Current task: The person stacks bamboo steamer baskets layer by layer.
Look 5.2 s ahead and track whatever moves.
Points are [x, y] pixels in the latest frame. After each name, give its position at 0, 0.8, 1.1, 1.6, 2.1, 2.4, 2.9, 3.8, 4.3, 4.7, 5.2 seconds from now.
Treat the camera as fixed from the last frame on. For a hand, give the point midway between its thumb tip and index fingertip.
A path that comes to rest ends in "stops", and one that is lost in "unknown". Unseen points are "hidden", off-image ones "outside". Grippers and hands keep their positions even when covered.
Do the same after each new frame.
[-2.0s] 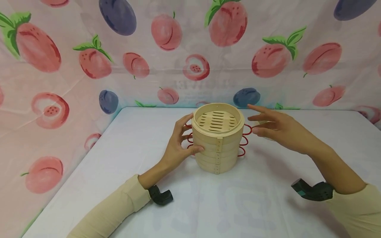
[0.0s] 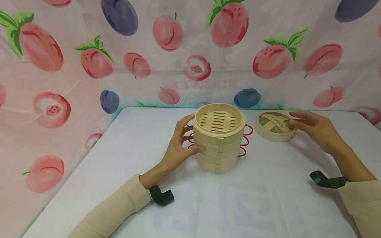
round woven bamboo steamer lid: [276, 125] [276, 125] [276, 125] [276, 125] [276, 125] [276, 125] [275, 124] [280, 110] [279, 106] [273, 101] [266, 98]
right hand: [292, 118] [289, 125] [288, 129] [288, 133] [285, 135] [284, 134] [281, 135] [293, 121] [294, 117] [289, 113] [283, 110]

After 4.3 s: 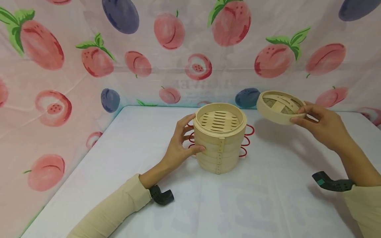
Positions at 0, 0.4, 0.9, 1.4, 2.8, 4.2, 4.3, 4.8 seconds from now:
round woven bamboo steamer lid: [281, 106] [275, 101] [268, 99] [263, 95] [235, 104] [223, 110] stops
right hand: [296, 117] [291, 113] [284, 110] [282, 106] [257, 112] [246, 116] stops

